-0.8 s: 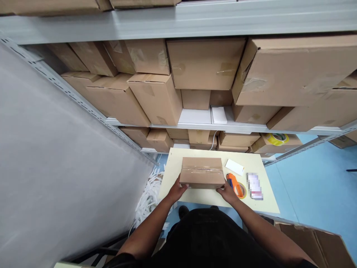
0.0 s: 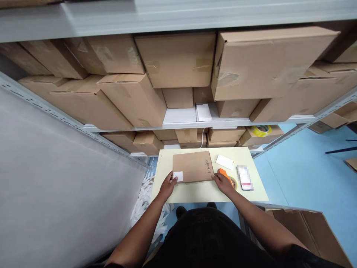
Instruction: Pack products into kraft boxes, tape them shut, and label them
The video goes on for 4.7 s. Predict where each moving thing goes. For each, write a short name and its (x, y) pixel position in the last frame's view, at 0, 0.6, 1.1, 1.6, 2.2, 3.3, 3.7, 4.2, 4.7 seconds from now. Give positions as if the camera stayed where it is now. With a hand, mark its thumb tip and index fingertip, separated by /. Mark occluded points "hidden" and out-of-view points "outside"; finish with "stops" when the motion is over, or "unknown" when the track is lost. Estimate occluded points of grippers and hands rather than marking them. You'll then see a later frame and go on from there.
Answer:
orange and blue tape dispenser: (226, 178) (226, 179) (216, 194) (223, 199) (232, 198) (215, 198) (212, 197) (214, 174) hidden
left hand: (177, 177)/(176, 171) (189, 184)/(191, 179) (205, 180)/(207, 177) (220, 185)/(217, 189) (221, 167)/(219, 169) (191, 163)/(199, 161) (172, 177)/(187, 168) (191, 198)/(191, 175) (193, 199)/(192, 176)
right hand: (214, 176)/(214, 178) (224, 186)/(224, 184) (220, 207)/(219, 204) (225, 201)/(227, 209) (234, 191)/(229, 201) (219, 191)/(211, 194) (218, 192)/(209, 193) (218, 166)/(212, 172) unknown

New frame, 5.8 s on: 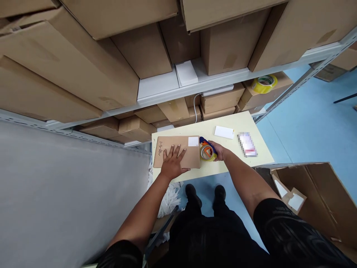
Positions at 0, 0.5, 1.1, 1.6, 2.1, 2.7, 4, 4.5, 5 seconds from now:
orange and blue tape dispenser: (207, 150) (209, 177) (206, 169) (204, 145) (205, 186) (208, 160) (210, 157) (203, 144) (208, 195)
left hand: (189, 169)/(186, 150) (191, 167)/(186, 148) (198, 166)/(188, 149) (189, 179)/(189, 157) (195, 170)/(190, 151) (192, 179)/(188, 156) (195, 178)/(194, 154) (189, 175)/(189, 153) (193, 172)/(190, 150)
right hand: (209, 142)/(206, 149) (211, 167)/(204, 172) (211, 161)/(202, 164) (206, 136)/(204, 143) (210, 175)/(203, 181) (209, 150)/(206, 157) (213, 150)/(207, 155) (205, 135)/(203, 142) (211, 180)/(206, 188)

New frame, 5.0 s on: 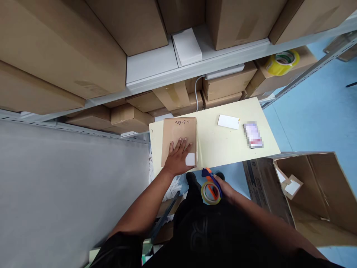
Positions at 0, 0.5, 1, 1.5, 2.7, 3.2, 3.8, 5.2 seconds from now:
small kraft box with handwriting: (180, 142) (182, 142) (183, 142) (183, 143) (189, 150) (189, 149) (185, 143) (185, 147)
orange and blue tape dispenser: (211, 188) (197, 181) (224, 161) (231, 153) (231, 153) (231, 153) (231, 153) (224, 153)
left hand: (195, 166)/(192, 143) (200, 164)/(195, 142) (201, 164)/(195, 142) (182, 139)/(179, 131) (160, 155)/(166, 160) unknown
right hand: (213, 173)/(208, 181) (188, 171)/(190, 172) (226, 165)/(230, 166) (216, 165)/(216, 165) (209, 145)/(207, 148) (208, 133)/(204, 140) (205, 138)/(208, 141) (229, 144)/(224, 150)

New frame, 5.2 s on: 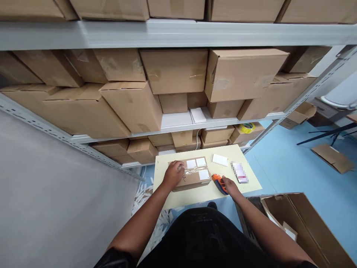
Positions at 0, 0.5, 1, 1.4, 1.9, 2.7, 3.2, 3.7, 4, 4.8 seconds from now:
white shipping label: (220, 159) (220, 159) (219, 162) (220, 162) (220, 162) (216, 159) (211, 159) (209, 160) (208, 160) (207, 149)
left hand: (183, 167)/(185, 166) (216, 161)/(216, 160) (217, 160)/(219, 162) (217, 160)/(218, 163) (217, 161)/(217, 161) (219, 161)/(217, 156) (211, 153)/(210, 154) (209, 152)/(206, 155) (207, 156)/(204, 156) (205, 146)/(202, 151)
right hand: (224, 174)/(220, 181) (227, 171)/(226, 176) (230, 174)/(228, 177) (229, 173)/(227, 176) (228, 172)/(226, 175) (221, 162)/(218, 154) (217, 163)/(213, 157) (216, 162)/(213, 155) (216, 161)/(213, 155) (213, 157)/(213, 149)

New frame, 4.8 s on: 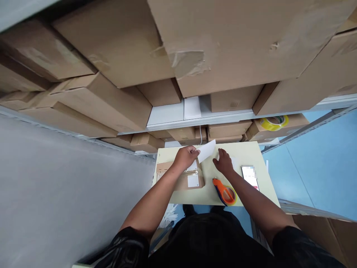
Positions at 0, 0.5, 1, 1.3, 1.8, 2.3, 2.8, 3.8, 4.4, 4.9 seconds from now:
white shipping label: (206, 151) (182, 168) (164, 186) (163, 186) (165, 189) (163, 191) (161, 195) (161, 200) (163, 203) (162, 204)
left hand: (199, 151)/(195, 157) (179, 175)/(183, 172) (147, 187)/(153, 187) (141, 196)/(150, 194) (142, 188)/(152, 183) (140, 188)/(148, 184) (137, 193)/(147, 188) (139, 196)/(147, 193) (142, 201)/(147, 198) (142, 202)/(144, 201)
right hand: (215, 159)/(218, 149) (187, 172)/(188, 165) (172, 188)/(176, 180) (173, 187)/(177, 181) (174, 187)/(177, 181) (172, 187)/(175, 180) (170, 189)/(173, 183) (170, 195)/(174, 189) (173, 197)/(176, 192) (172, 198)/(175, 193)

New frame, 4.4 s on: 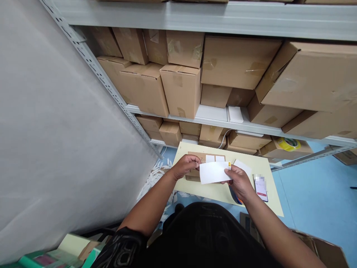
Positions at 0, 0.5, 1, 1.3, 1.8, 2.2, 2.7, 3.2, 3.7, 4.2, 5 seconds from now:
white shipping label: (215, 172) (213, 173) (214, 173) (214, 172) (214, 172) (213, 172) (210, 168) (206, 166) (199, 167) (193, 166) (185, 169)
label backing paper: hidden hidden hidden hidden hidden hidden hidden hidden (192, 161) (162, 181) hidden
left hand: (200, 166)/(201, 166) (197, 167)/(198, 168) (199, 166)/(199, 167) (198, 166)/(199, 167) (201, 165)/(200, 167) (202, 165)/(200, 167) (208, 167)/(208, 169) (205, 168)/(205, 170) (187, 171)/(186, 172) (153, 185)/(151, 188) (137, 178)/(137, 178)
right hand: (225, 169)/(221, 168) (224, 170)/(220, 169) (224, 169)/(220, 169) (223, 168)/(220, 168) (222, 168)/(219, 169) (221, 168)/(218, 169) (212, 170)/(211, 170) (207, 167)/(207, 170) (210, 163)/(210, 168) (202, 164)/(203, 168) (199, 170)/(200, 174)

